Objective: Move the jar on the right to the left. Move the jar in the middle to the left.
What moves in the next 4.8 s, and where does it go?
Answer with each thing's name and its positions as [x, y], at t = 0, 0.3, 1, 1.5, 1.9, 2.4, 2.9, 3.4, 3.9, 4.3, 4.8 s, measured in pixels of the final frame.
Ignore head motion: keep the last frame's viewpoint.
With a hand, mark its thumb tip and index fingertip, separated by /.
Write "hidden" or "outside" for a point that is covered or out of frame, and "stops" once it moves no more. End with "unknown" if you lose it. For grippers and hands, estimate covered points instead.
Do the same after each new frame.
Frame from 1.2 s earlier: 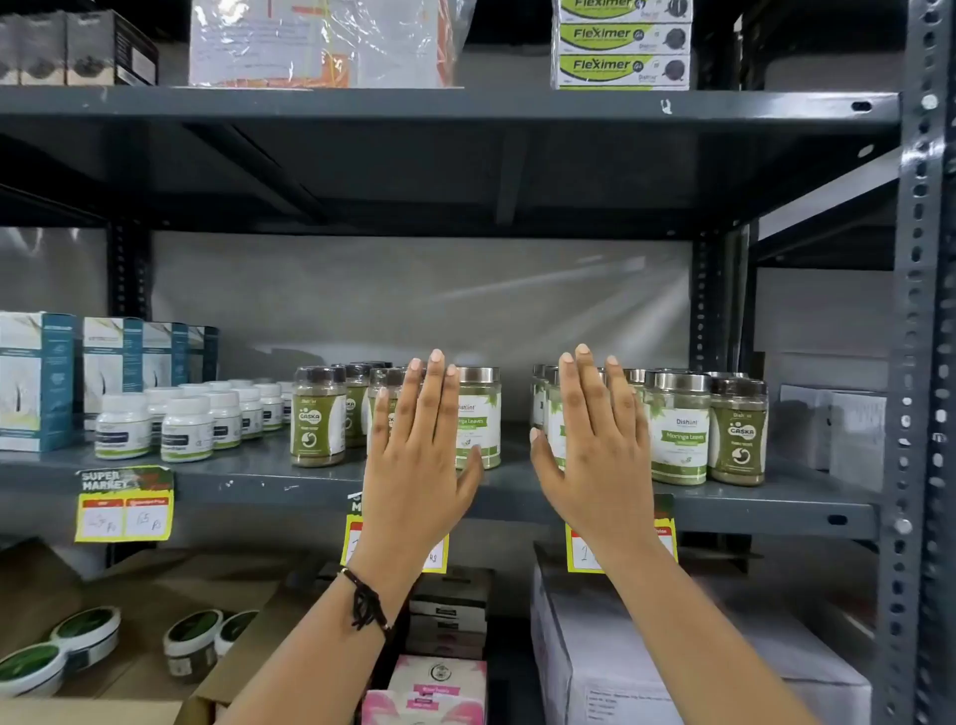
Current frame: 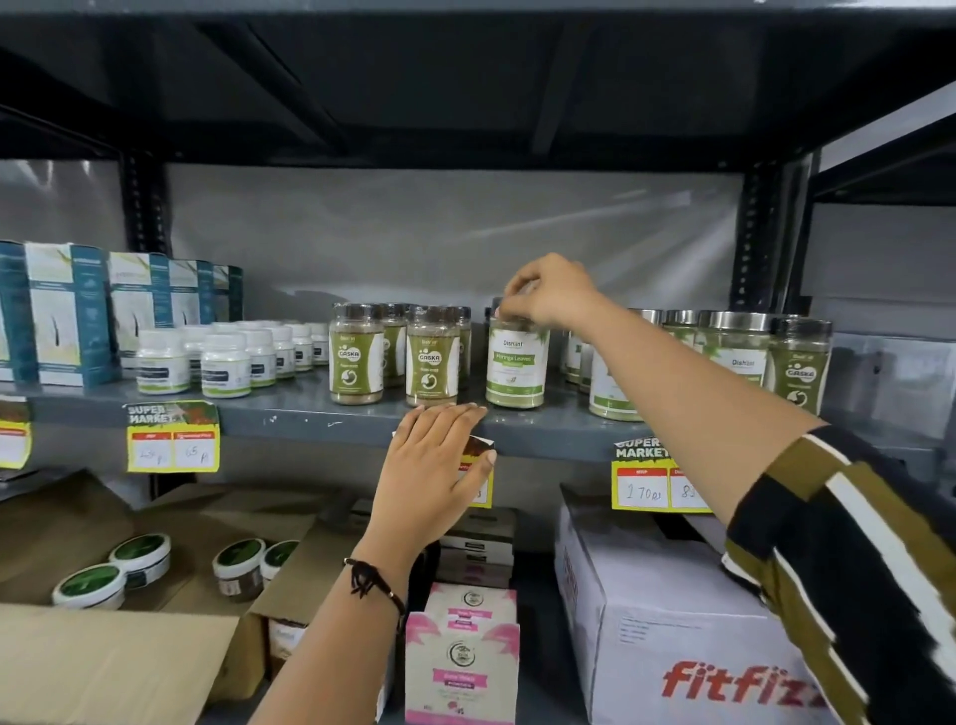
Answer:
silver-lidded moringa jar with white and green label: [517, 356] [655, 315] [871, 380] [863, 379] [863, 379] [863, 379] [863, 379] [837, 369] [830, 368] stops
dark-lidded spice jar with olive label: [799, 368] [799, 368] [799, 368] [798, 371] [814, 376] [510, 351] [500, 359] stops
right hand: [496, 303]/[500, 296] [625, 253]/[630, 243] [840, 329]/[862, 326] [788, 339]/[792, 316] [765, 350]/[796, 318] [490, 316]/[508, 302] [697, 265]/[723, 234] [798, 405]/[886, 366] [793, 404]/[867, 393] [795, 400]/[866, 394] [773, 390]/[843, 360]

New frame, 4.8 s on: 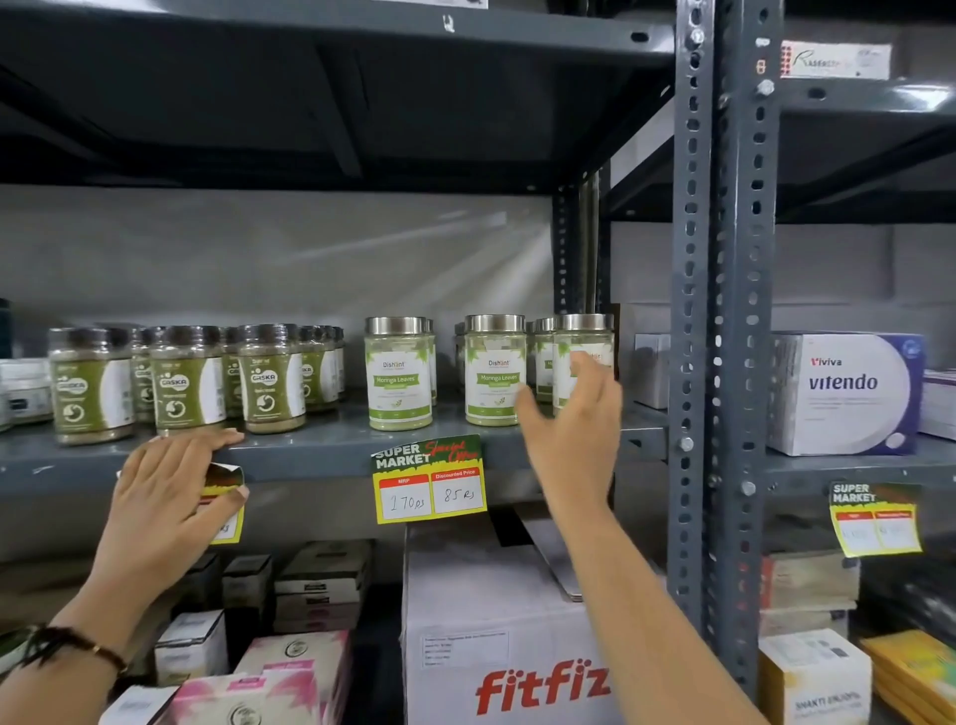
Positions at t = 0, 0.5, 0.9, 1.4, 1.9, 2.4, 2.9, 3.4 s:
left hand: [242, 488]/[238, 444] [238, 494]/[238, 447] [232, 492]/[238, 445] [220, 496]/[238, 441] [218, 498]/[237, 444] [216, 494]/[236, 440] [219, 497]/[236, 438] [229, 490]/[243, 436]
right hand: [519, 385]/[577, 352] [468, 399]/[530, 366] [466, 399]/[527, 378] [362, 395]/[444, 365] [255, 391]/[291, 356] [241, 399]/[294, 397] [247, 406]/[307, 402] [248, 396]/[327, 365]

